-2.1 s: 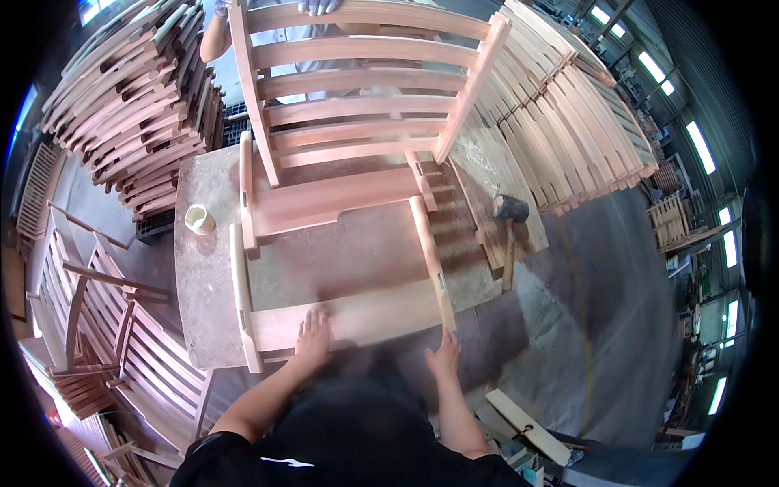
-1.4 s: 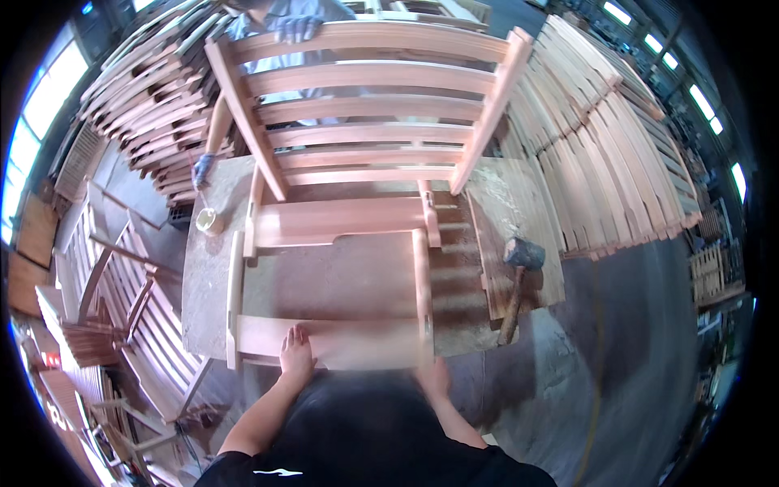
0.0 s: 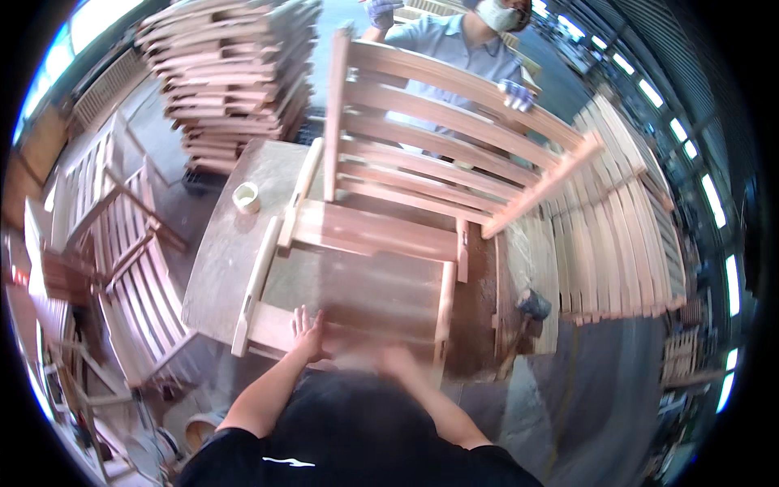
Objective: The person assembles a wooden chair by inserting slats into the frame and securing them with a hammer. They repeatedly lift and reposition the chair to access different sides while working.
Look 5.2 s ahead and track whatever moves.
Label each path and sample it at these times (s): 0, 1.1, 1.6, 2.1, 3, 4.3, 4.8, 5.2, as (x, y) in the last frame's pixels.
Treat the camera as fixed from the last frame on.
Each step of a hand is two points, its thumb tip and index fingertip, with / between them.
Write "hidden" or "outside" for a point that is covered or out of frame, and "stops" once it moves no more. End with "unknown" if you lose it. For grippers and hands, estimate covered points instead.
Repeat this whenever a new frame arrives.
slatted wooden chair panel: (441, 144) (441, 144) (441, 144) (441, 144) (441, 144) (441, 144) (429, 150) (433, 158)
right hand: (378, 364)/(385, 362) (381, 354)/(383, 345) (377, 352)/(382, 341) (380, 356)/(383, 342) (378, 354)/(380, 343) (401, 324)/(399, 323) (566, 162)/(574, 160) (569, 150)/(574, 144)

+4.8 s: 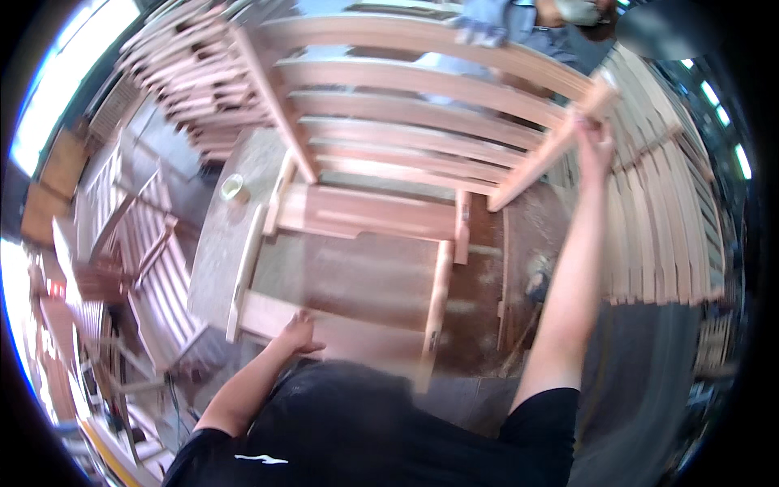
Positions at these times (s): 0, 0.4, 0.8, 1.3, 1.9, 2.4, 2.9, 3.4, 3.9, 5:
slatted wooden chair panel: (411, 116) (426, 125) (444, 134) (416, 136) (395, 257) (368, 277) (345, 294) (342, 289) (325, 225) (321, 234)
left hand: (320, 349)/(306, 318) (327, 357)/(312, 325) (331, 361)/(329, 323) (340, 330)/(332, 300) (270, 278)/(302, 265) (298, 336)/(313, 329) (319, 352)/(324, 340) (303, 346)/(310, 341) (304, 272)/(309, 268) (298, 276)/(301, 271)
right hand: (573, 112)/(587, 111) (582, 99)/(590, 92) (585, 107)/(595, 96) (587, 142)/(607, 127) (543, 319)/(569, 301) (461, 276)/(462, 258) (394, 251)/(418, 252) (376, 273)/(423, 260) (267, 307)/(290, 288) (280, 306)/(295, 286)

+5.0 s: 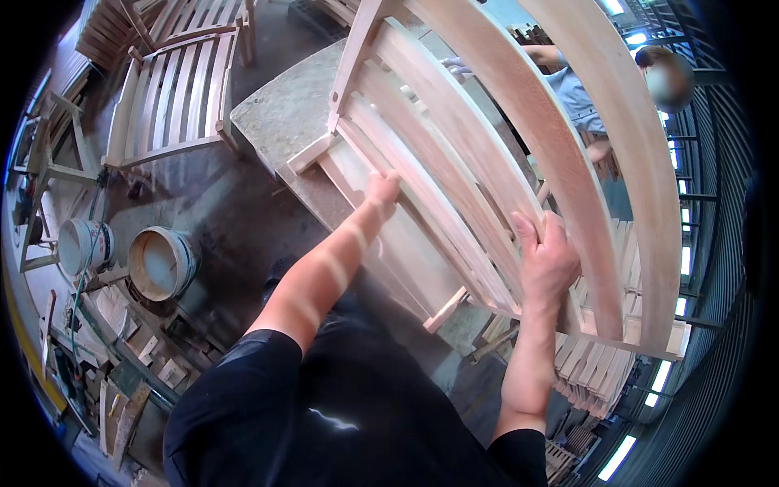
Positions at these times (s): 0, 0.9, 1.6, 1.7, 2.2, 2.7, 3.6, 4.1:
slatted wooden chair panel: (487, 170) (488, 174) (486, 209) (487, 210) (482, 210) (482, 209) (507, 254) (531, 289)
left hand: (401, 172)/(401, 169) (407, 177)/(407, 173) (397, 181)/(401, 183) (396, 181)/(399, 183) (394, 181)/(397, 184) (394, 183)/(398, 186) (578, 306)/(610, 281) (594, 220)/(635, 188)
right hand: (516, 219)/(544, 217) (519, 229)/(544, 228) (515, 235)/(535, 248) (513, 237)/(534, 252) (508, 242)/(534, 241) (513, 240)/(536, 247) (506, 243)/(527, 239) (471, 320)/(483, 313)

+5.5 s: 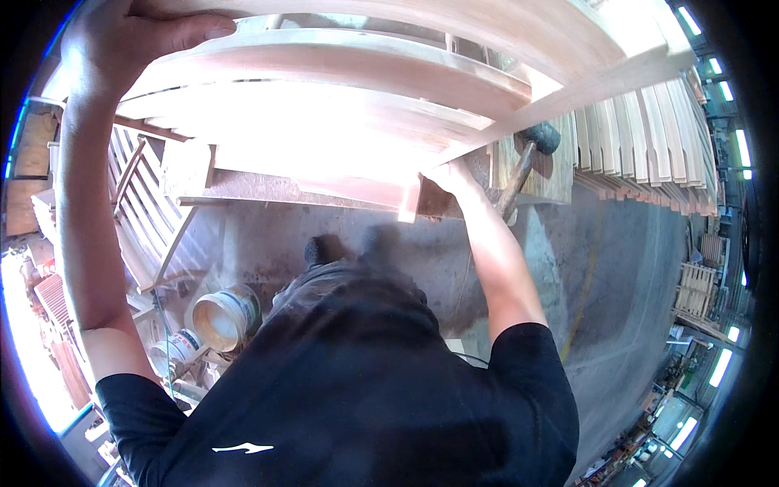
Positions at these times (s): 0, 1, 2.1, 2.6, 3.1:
slatted wooden chair panel: (329, 91) (340, 73) (315, 79) (317, 91) (202, 120)
rubber mallet with wooden handle: (532, 151) (533, 152) hidden hidden (717, 268)
left hand: (189, 29)/outside (209, 36)/outside (252, 5)/outside outside unknown
right hand: (424, 157)/(426, 151) (510, 154)/(515, 159) unknown

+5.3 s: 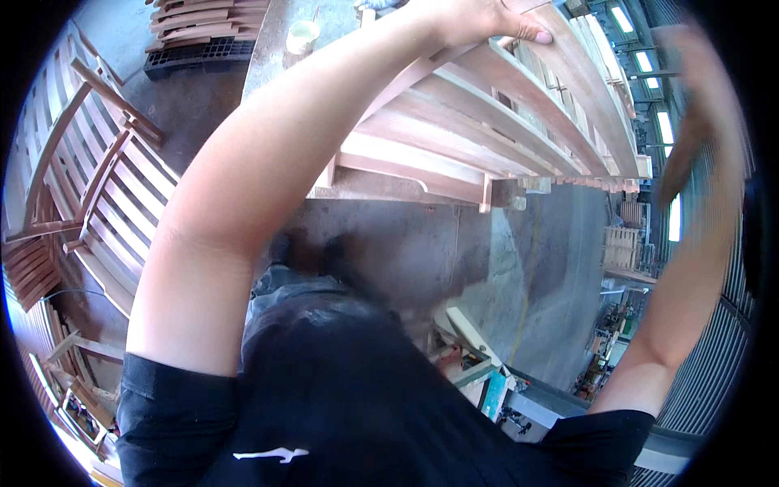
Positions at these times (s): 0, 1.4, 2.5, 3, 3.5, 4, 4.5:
slatted wooden chair panel: (487, 116) (506, 127) (545, 144) (562, 151) (549, 156) (577, 156) (591, 165)
H-shaped wooden side frame: hidden hidden hidden (598, 126) (594, 115) (654, 151) (667, 175)
rubber mallet with wooden handle: (691, 122) (549, 204) (518, 186) (525, 156) stops
left hand: (554, 38)/outside outside (590, 118)/(595, 88) (630, 147)/(605, 120) (639, 149)/(597, 128) (635, 139)/(606, 125) (627, 122)/(609, 120)
right hand: (671, 20)/(672, 21) (539, 202)/(541, 205) (518, 148)/(523, 146) (489, 123)/(491, 127) (482, 110)/(478, 112) (515, 111)/(511, 112) (602, 141)/(599, 143)

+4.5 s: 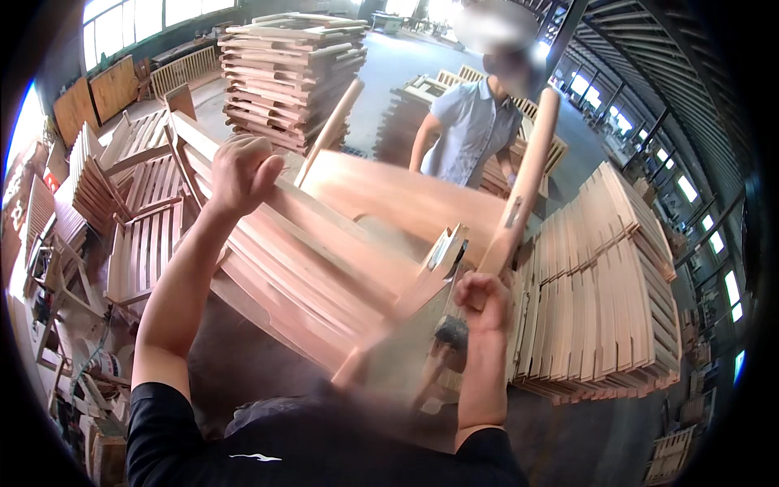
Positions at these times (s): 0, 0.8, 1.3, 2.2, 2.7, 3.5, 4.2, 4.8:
slatted wooden chair panel: (310, 262) (279, 251) stops
H-shaped wooden side frame: (408, 201) outside (108, 29) (337, 6) (371, 19) (354, 60) (347, 94) (375, 57)
right hand: (478, 278)/(472, 281) (430, 422)/(387, 411) (96, 258)/(115, 236) (246, 39)/(282, 41) (215, 72)/(295, 73) (224, 115)/(289, 108) (457, 436)/(503, 361) (436, 399)/(387, 404)

